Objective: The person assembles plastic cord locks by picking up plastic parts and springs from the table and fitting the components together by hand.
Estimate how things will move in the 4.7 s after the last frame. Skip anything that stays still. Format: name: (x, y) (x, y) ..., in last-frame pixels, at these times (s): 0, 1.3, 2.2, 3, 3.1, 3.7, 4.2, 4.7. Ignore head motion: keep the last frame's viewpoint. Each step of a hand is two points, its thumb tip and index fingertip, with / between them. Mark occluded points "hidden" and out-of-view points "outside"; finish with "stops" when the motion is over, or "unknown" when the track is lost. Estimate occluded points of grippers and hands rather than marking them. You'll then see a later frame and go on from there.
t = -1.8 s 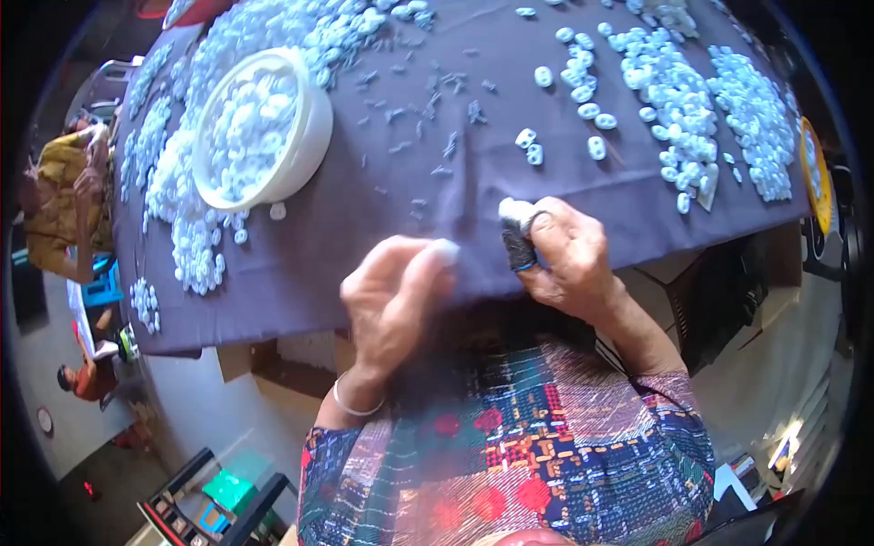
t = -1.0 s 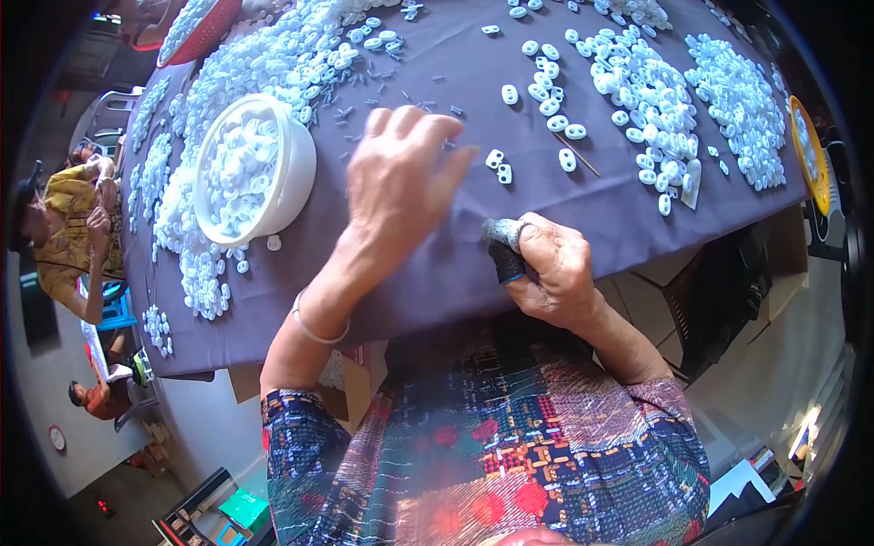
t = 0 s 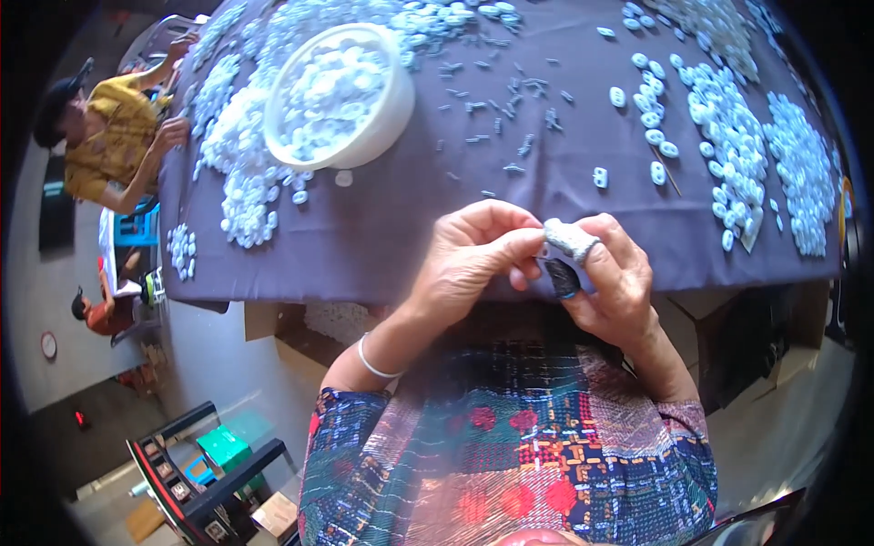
white oval cord lock housing: (542, 254) hidden hidden (546, 195) (540, 207) (531, 235) stops
white two-hole cord lock plunger: (546, 239) (531, 232) (620, 208) (607, 218) (597, 223) (540, 222) (550, 230) (551, 230)
left hand: (533, 233)/(535, 227) (528, 244)/(527, 230) (574, 168)/(573, 148) (537, 181)/(539, 169) (530, 193)/(535, 181) (519, 226)/(524, 217) (520, 232)/(523, 221) (516, 241)/(518, 225)
right hand: (562, 271)/(559, 234) (547, 256)/(545, 240) (623, 238)/(634, 208) (620, 248)/(619, 217) (616, 252)/(610, 221) (561, 253)/(559, 234) (576, 258)/(562, 233) (575, 259)/(567, 232)

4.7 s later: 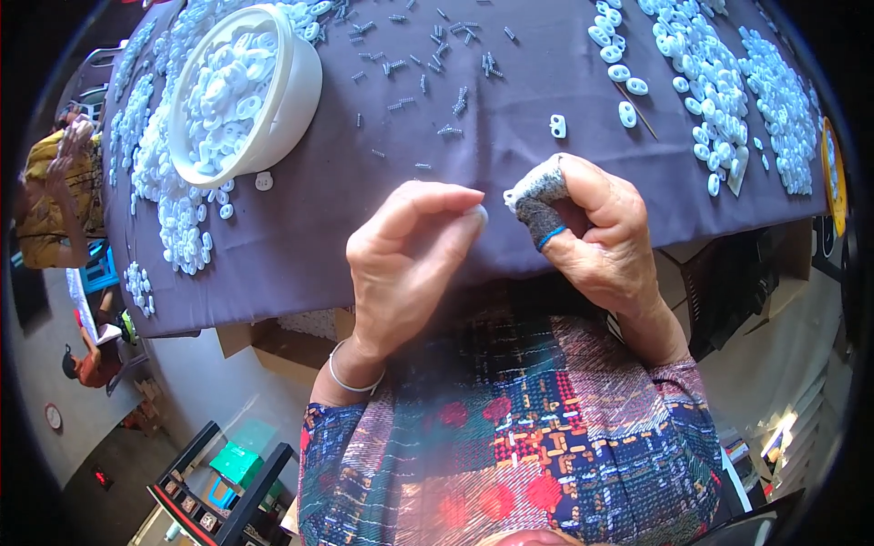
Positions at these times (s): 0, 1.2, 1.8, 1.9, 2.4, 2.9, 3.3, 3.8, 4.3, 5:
white oval cord lock housing: (481, 214) (398, 172) stops
white two-hole cord lock plunger: (509, 198) (516, 197) (519, 197) (518, 198) (519, 196) (517, 197) (514, 198) (492, 214) (483, 248) (476, 239)
small metal coil spring: (423, 167) (423, 167) (423, 167) (423, 167) (423, 167) (423, 167) (428, 172) (476, 223) (466, 260) (467, 246)
left hand: (469, 216)/(468, 198) (409, 145)/(397, 135) (379, 176)/(370, 165) (397, 187)/(388, 171) (389, 133)/(383, 113) (400, 187)/(390, 168) (414, 176)/(408, 164) (464, 226)/(450, 201) (466, 261)/(451, 236) (463, 252)/(447, 231)
right hand: (543, 228)/(528, 198) (549, 228)/(540, 197) (550, 229)/(542, 198) (550, 230)/(542, 199) (548, 224)/(536, 199) (545, 227)/(538, 199) (544, 224)/(534, 199) (525, 238)/(514, 214) (516, 265)/(507, 248) (509, 257)/(501, 240)

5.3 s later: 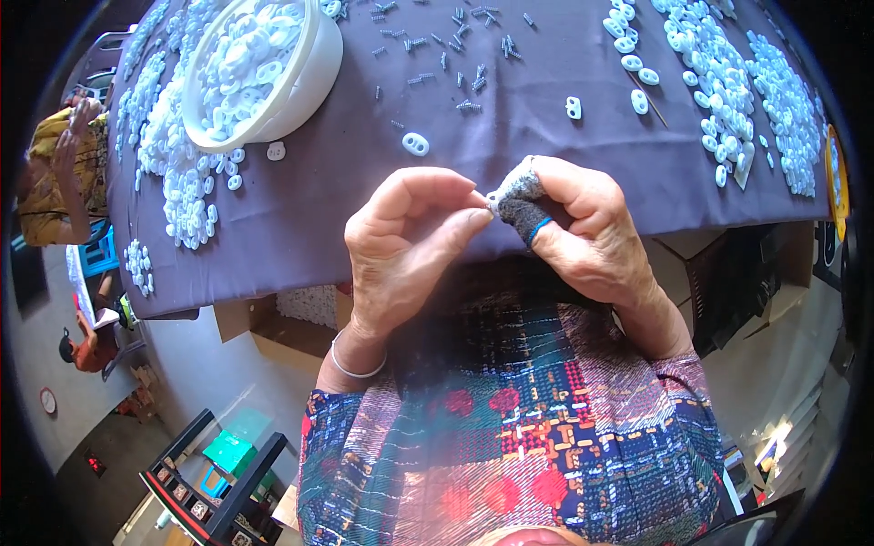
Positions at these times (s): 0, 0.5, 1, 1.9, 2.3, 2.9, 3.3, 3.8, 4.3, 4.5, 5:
white two-hole cord lock plunger: (493, 201) (494, 184) (500, 183) (508, 174) (506, 182) (500, 179) (500, 181) (505, 179) stops
small metal coil spring: (488, 205) (488, 189) (495, 189) (495, 179) (495, 189) (499, 184) (493, 186) (500, 185) (498, 180) stops
left hand: (479, 215)/(462, 188) (479, 195)/(462, 162) (493, 190)/(478, 194) (421, 169)/(422, 179) (447, 182)/(444, 184) (499, 183)/(491, 199) (487, 184)/(490, 201) (481, 182)/(488, 193) (491, 181)/(485, 192) (491, 182)/(488, 193) (482, 182)/(482, 191)
right hand: (527, 218)/(510, 210) (519, 200)/(507, 193) (524, 201)/(512, 194) (526, 188)/(513, 184) (520, 194)/(514, 192) (526, 193)/(510, 193) (527, 190)/(511, 192) (530, 191)/(515, 188) (529, 191)/(512, 188) (525, 189)/(510, 190) (531, 184)/(517, 184)

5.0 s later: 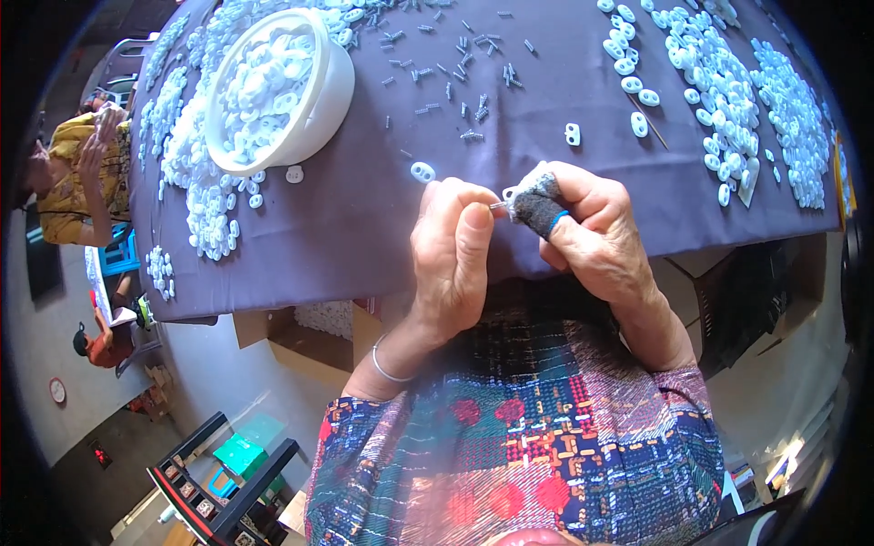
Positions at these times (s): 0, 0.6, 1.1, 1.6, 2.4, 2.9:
white oval cord lock housing: (422, 172) (431, 168) (455, 198) (425, 199) (418, 205) hidden
white two-hole cord lock plunger: (509, 199) (543, 185) (534, 199) (517, 200) (503, 184) (490, 184)
small metal coil spring: (497, 206) (529, 191) (520, 204) (505, 208) (493, 192) (477, 193)
left hand: (489, 208)/(489, 215) (435, 175)/(414, 164) (462, 203)/(450, 178) (414, 204)/(414, 194) (413, 204)/(409, 201) (319, 223)/(321, 222)
right hand: (534, 209)/(521, 210) (558, 198)/(545, 189) (549, 205)/(536, 200) (537, 221)/(519, 210) (534, 215)/(509, 194) (516, 213)/(493, 199)

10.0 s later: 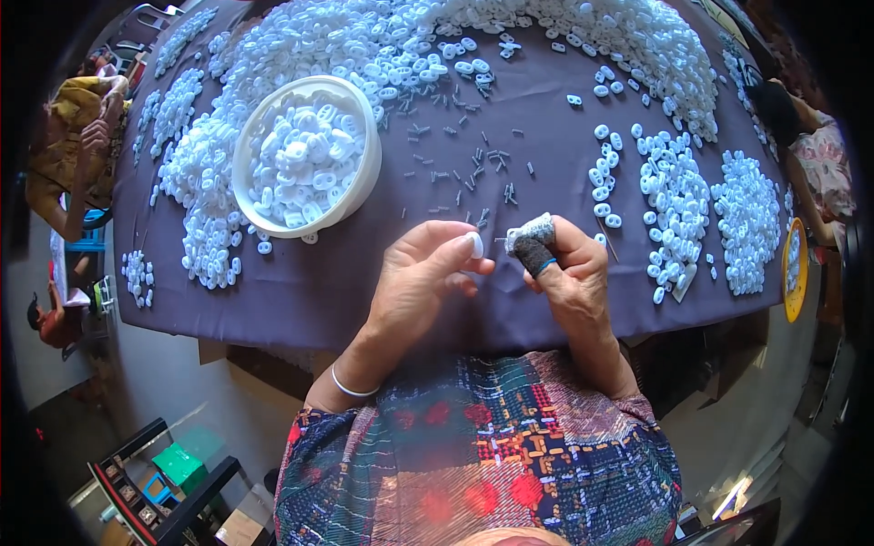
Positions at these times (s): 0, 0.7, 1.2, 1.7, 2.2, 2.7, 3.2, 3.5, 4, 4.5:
white two-hole cord lock plunger: (511, 239) (497, 251) (491, 253) (484, 253) (482, 254) (479, 254) (474, 248) (478, 250) (481, 258) (477, 258)
small metal coil spring: (500, 240) (489, 256) (485, 258) hidden hidden hidden hidden hidden hidden hidden
left hand: (461, 239)/(471, 232) (463, 250)/(471, 243) (465, 255)/(469, 246) (466, 254)/(471, 245) (466, 257)/(468, 246) (468, 258)/(468, 248) (458, 249)/(460, 241) (458, 250)/(461, 244) (467, 260)/(468, 252) (467, 260)/(466, 251)
right hand: (521, 251)/(515, 243) (509, 265)/(510, 258) (510, 265)/(513, 262) (503, 268)/(505, 263) (499, 267)/(499, 263) (491, 264)/(494, 267) (492, 265)/(488, 257) (496, 262)/(495, 256) (497, 268)/(502, 262) (496, 269)/(495, 262)

